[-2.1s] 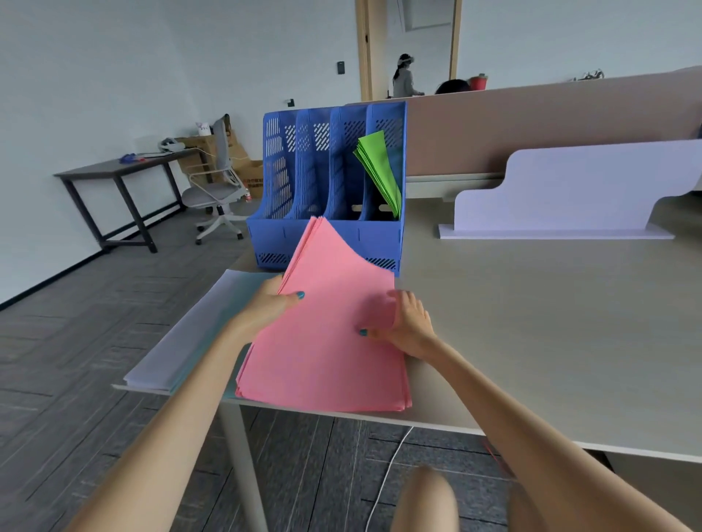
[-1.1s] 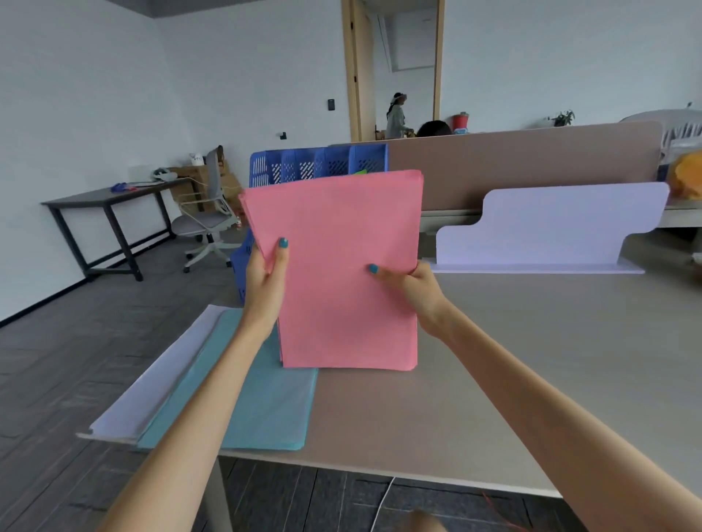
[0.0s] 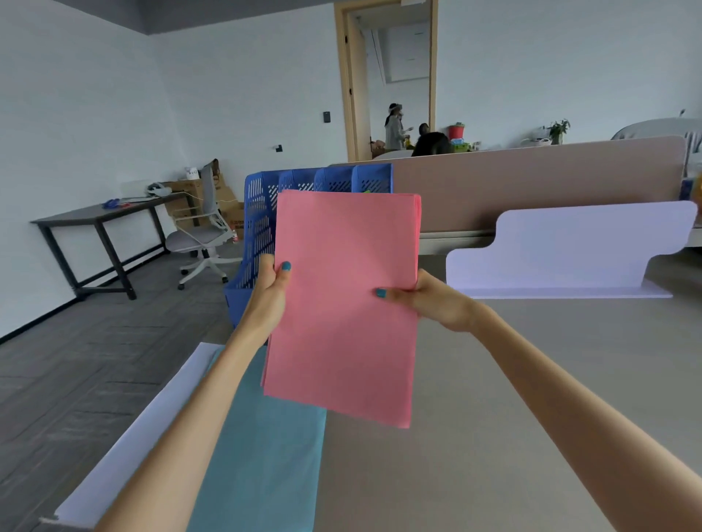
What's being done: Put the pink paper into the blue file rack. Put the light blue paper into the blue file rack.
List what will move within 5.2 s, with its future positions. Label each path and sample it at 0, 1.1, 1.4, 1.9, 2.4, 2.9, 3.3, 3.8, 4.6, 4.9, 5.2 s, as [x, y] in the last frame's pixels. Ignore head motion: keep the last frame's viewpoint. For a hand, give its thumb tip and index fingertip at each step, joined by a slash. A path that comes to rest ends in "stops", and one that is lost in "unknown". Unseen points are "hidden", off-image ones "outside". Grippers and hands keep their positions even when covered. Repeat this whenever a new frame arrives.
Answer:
pink paper stack: [344, 305] [328, 199] [326, 197] [322, 207] [308, 236] [294, 263] stops
light blue paper stack: [263, 444] [263, 444] [263, 444] [263, 444] [263, 444] [263, 444] [263, 444] [263, 444] [261, 404] [276, 373] [283, 305]
left hand: [286, 263]/[288, 267] [357, 278]/[360, 247] [338, 274]/[341, 244] [331, 281]/[334, 277] [326, 276]/[327, 272] [304, 323]/[309, 311] [254, 382]/[257, 370] [204, 383]/[180, 390] [221, 388]/[221, 371] [228, 353]/[233, 335] [227, 303]/[223, 284]
right hand: [378, 293]/[371, 291] [378, 213]/[372, 213] [359, 217]/[360, 211] [354, 242]/[363, 203] [336, 264]/[364, 222] [332, 320]/[333, 303] [317, 390]/[324, 382] [295, 420]/[320, 386] [296, 411]/[323, 383] [301, 368]/[302, 370] [312, 324]/[314, 316]

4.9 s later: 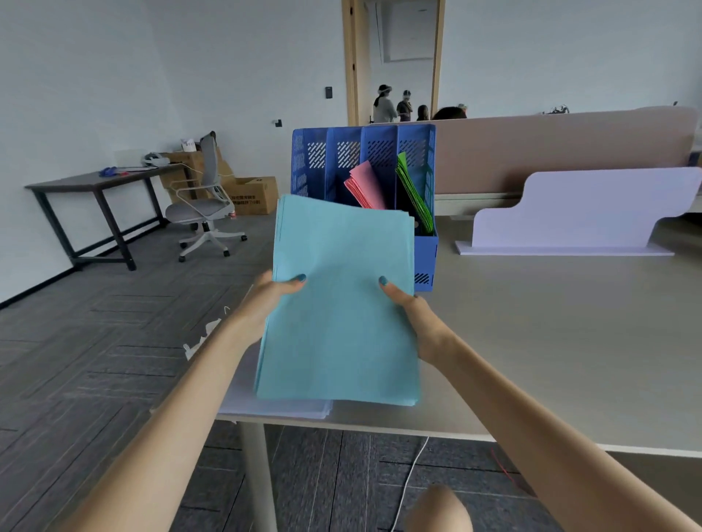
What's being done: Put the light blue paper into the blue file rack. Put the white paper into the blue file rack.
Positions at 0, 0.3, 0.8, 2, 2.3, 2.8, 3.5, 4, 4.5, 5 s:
light blue paper stack: [341, 302] [355, 238] [368, 249] [355, 251] [366, 217] [383, 153] [357, 153] [345, 171] [350, 185] [334, 200]
left hand: [306, 277]/[306, 265] [314, 228]/[307, 212] [316, 213]/[311, 211] [309, 190]/[308, 185] [333, 201]/[322, 174] [378, 213]/[375, 181] [351, 210]/[353, 204] [329, 229]/[334, 227] [340, 225]/[340, 222] [323, 244]/[327, 241]
right hand: [377, 287]/[371, 294] [391, 247]/[389, 244] [397, 250]/[399, 239] [401, 220]/[392, 211] [409, 185]/[402, 182] [421, 143]/[412, 149] [383, 150]/[380, 137] [356, 186]/[359, 161] [347, 198]/[366, 173] [355, 235]/[355, 222]

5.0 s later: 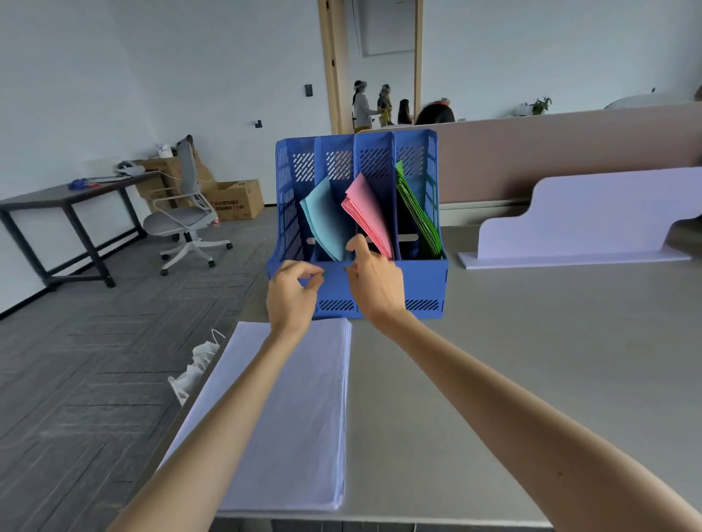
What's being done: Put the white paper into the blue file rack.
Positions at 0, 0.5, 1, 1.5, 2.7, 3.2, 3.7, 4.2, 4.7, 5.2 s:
white paper stack: [280, 411] [280, 411] [264, 397] [232, 388] [336, 276] [345, 279] [351, 283] stops
left hand: [319, 276]/[324, 273] [274, 364]/[270, 345] [222, 381]/[183, 385] [155, 400]/[154, 397] [263, 277]/[270, 263] [275, 267]/[265, 259] [276, 233]/[264, 212] [258, 171]/[259, 184] [266, 170]/[288, 197] [267, 178]/[279, 200]
right hand: [356, 265]/[354, 251] [343, 380]/[346, 364] [315, 389]/[326, 372] [283, 392]/[291, 368] [366, 285]/[366, 279] [379, 279]/[380, 274] [377, 269]/[378, 254] [379, 271]/[382, 255] [383, 267]/[378, 250] [379, 255]/[372, 251]

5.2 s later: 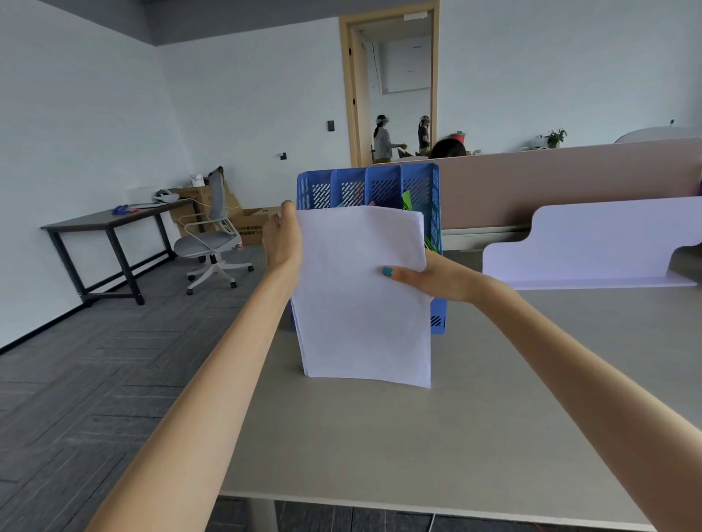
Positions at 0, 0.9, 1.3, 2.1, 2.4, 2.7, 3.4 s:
white paper stack: [362, 294] [340, 191] [332, 176] [316, 200] [320, 212] [317, 214] [308, 217]
left hand: [289, 204]/[298, 222] [357, 247]/[338, 210] [325, 240]/[326, 207] [304, 258]/[311, 256] [318, 273]/[310, 275] [321, 266]/[319, 272] [320, 266]/[321, 272]
right hand: [380, 268]/[375, 266] [371, 177]/[369, 196] [357, 174]/[345, 178] [328, 209]/[328, 202] [320, 219]/[325, 219] [301, 229]/[322, 226] [356, 271]/[356, 270]

